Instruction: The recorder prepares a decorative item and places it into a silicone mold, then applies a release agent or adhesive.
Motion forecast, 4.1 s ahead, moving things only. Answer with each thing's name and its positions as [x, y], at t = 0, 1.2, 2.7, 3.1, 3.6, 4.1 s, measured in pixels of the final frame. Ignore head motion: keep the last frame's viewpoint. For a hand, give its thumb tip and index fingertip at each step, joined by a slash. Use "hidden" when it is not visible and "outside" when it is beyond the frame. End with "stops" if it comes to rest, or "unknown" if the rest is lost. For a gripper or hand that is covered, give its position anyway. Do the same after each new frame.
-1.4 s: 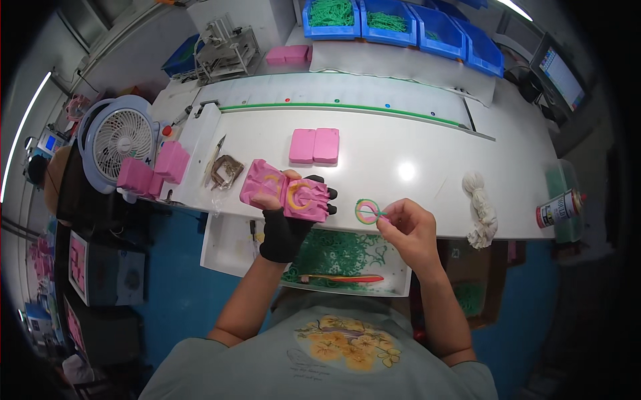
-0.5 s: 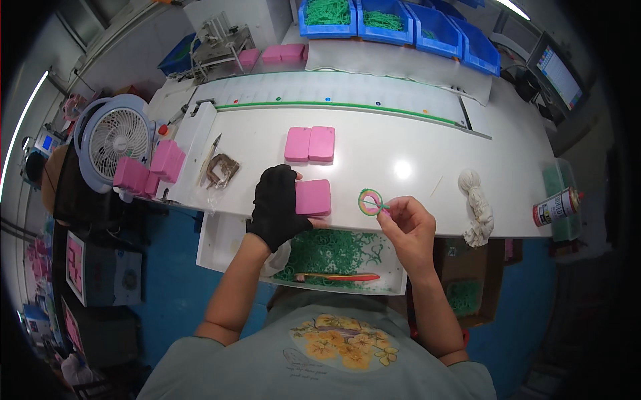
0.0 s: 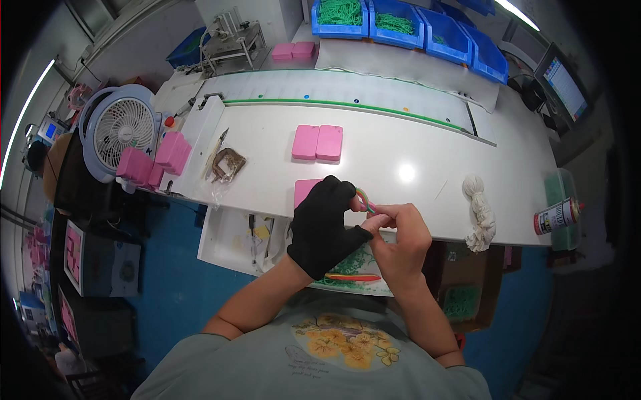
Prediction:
green wax ring: [364, 202] [359, 196] [361, 206] [358, 208] [356, 210] [361, 224]
pink and yellow mold insert: [365, 204] [365, 205] [367, 209] [364, 211] [362, 212] [364, 228]
left hand: [376, 219]/[354, 208] [360, 210]/[349, 203] [352, 193]/[353, 196] [352, 199]/[354, 200] [346, 197]/[351, 202] [359, 216]/[362, 219]
right hand: [371, 218]/[380, 210] [364, 217]/[375, 213] [374, 216]/[377, 209] [370, 219]/[375, 211] [374, 219]/[380, 215] [370, 228]/[368, 228]

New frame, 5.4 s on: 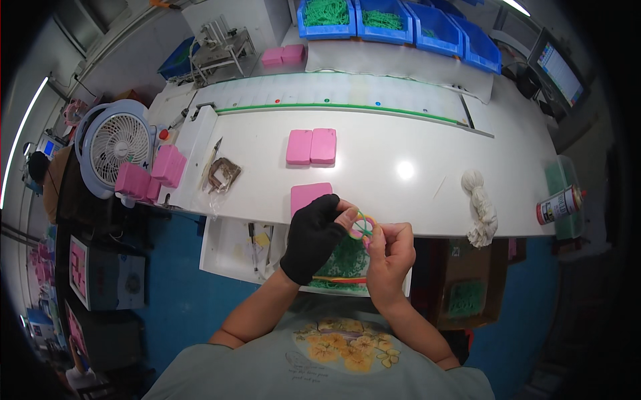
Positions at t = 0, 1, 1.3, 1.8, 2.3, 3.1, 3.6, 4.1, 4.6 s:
green wax ring: [363, 229] [360, 217] [358, 220] [358, 225] [352, 229] [346, 243] [345, 242] [348, 239] [334, 242]
pink and yellow mold insert: [363, 231] [382, 202] stops
left hand: [353, 212]/[353, 213] [358, 228]/[350, 205] [362, 243]/[354, 202] [361, 248]/[353, 208] [347, 234]/[343, 220] [352, 255]/[351, 240] [352, 254]/[348, 240] [349, 249]/[342, 235] [331, 249]/[331, 240]
right hand: [373, 228]/[376, 232] [374, 220]/[372, 232] [374, 222]/[370, 236] [375, 222]/[371, 237] [367, 231]/[363, 241] [363, 237]/[360, 243] [361, 239]/[357, 244] [363, 239]/[359, 245] [406, 214]/[404, 206]

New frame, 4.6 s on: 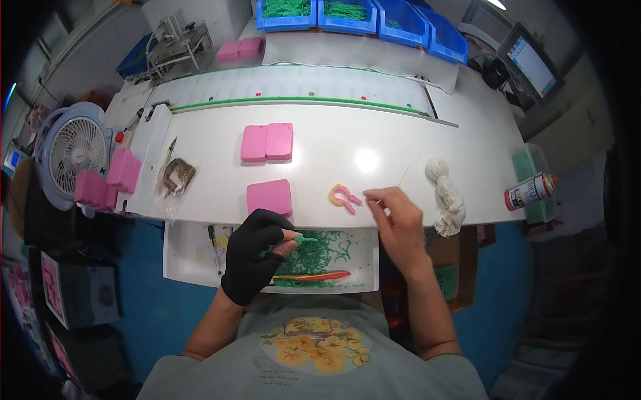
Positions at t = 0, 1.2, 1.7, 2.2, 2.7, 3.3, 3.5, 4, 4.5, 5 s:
green wax ring: [298, 239] [313, 243] stops
left hand: [296, 246]/[295, 237] [307, 248]/[306, 241] stops
right hand: [372, 206]/[370, 198] [333, 240]/[327, 233] [329, 244]/[324, 238] [331, 243]/[327, 238] stops

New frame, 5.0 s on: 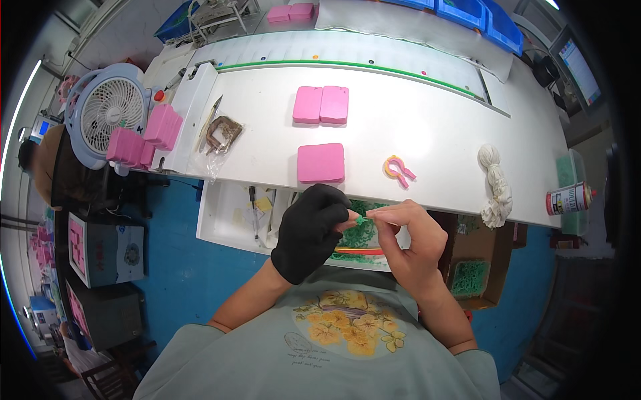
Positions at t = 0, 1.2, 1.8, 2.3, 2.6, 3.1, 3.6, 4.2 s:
thin toothpick: hidden [410, 211] [373, 217] [370, 217] [369, 213] [366, 216] [366, 216] [389, 215]
right hand: [378, 221]/[378, 216] [400, 211]/[405, 206] [376, 221]/[382, 218] [371, 225]/[373, 220] [375, 224]/[380, 219] [370, 225]/[372, 220] [373, 225]/[378, 220] [395, 219]/[401, 216]

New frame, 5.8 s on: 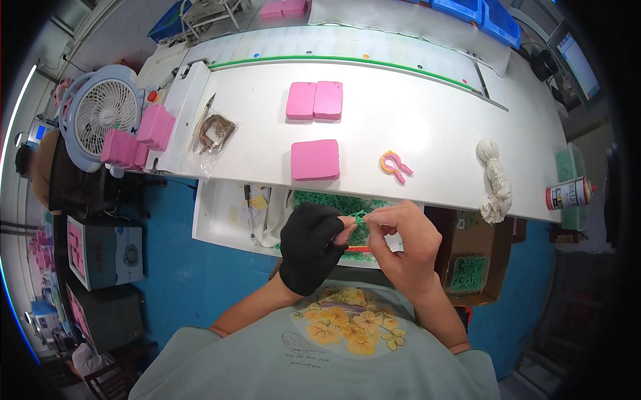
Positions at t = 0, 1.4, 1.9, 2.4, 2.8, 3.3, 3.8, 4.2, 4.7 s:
green wax ring: [359, 219] [359, 221] [358, 219] [362, 222] [364, 221] [367, 218] [367, 222] [366, 224] [331, 212]
left hand: [349, 228]/[349, 220] [351, 228]/[348, 222] [348, 224]/[347, 218] [350, 223]/[351, 218] [354, 227]/[356, 220] [356, 228]/[358, 222] [364, 235]/[365, 218] [367, 233]/[366, 216] [329, 220]/[329, 211]
right hand: [373, 226]/[377, 220] [372, 228]/[373, 223] [383, 218]/[386, 214] [373, 225]/[374, 215] [377, 224]/[377, 215] [380, 226]/[381, 217] [379, 228]/[382, 221] [379, 227]/[381, 221] [434, 149]/[427, 138]

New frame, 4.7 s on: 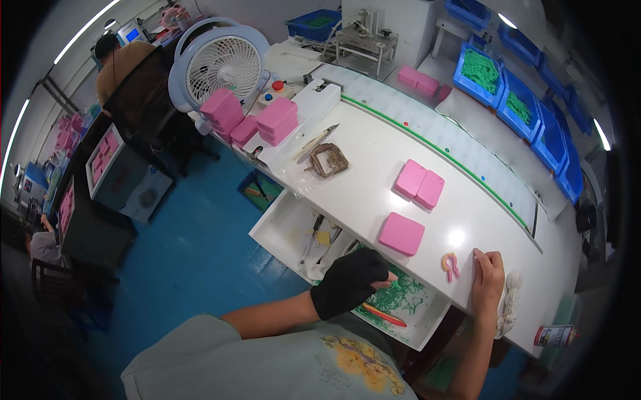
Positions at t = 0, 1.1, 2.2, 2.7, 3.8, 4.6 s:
green wax ring: [393, 279] [327, 223] [376, 276] stops
small wooden-handled brush: [317, 142] [311, 149] [422, 290] [431, 296] [414, 305] [422, 294]
left hand: [386, 285]/[393, 278] [320, 230]/[321, 219] [367, 276]/[372, 270] [371, 282]/[379, 275] [369, 278]/[376, 272] [368, 280]/[374, 274]
right hand: [480, 264]/[479, 253] [332, 140]/[332, 139] [407, 285]/[416, 279] [413, 290]/[424, 287] [395, 296]/[409, 297] [407, 290]/[413, 285]

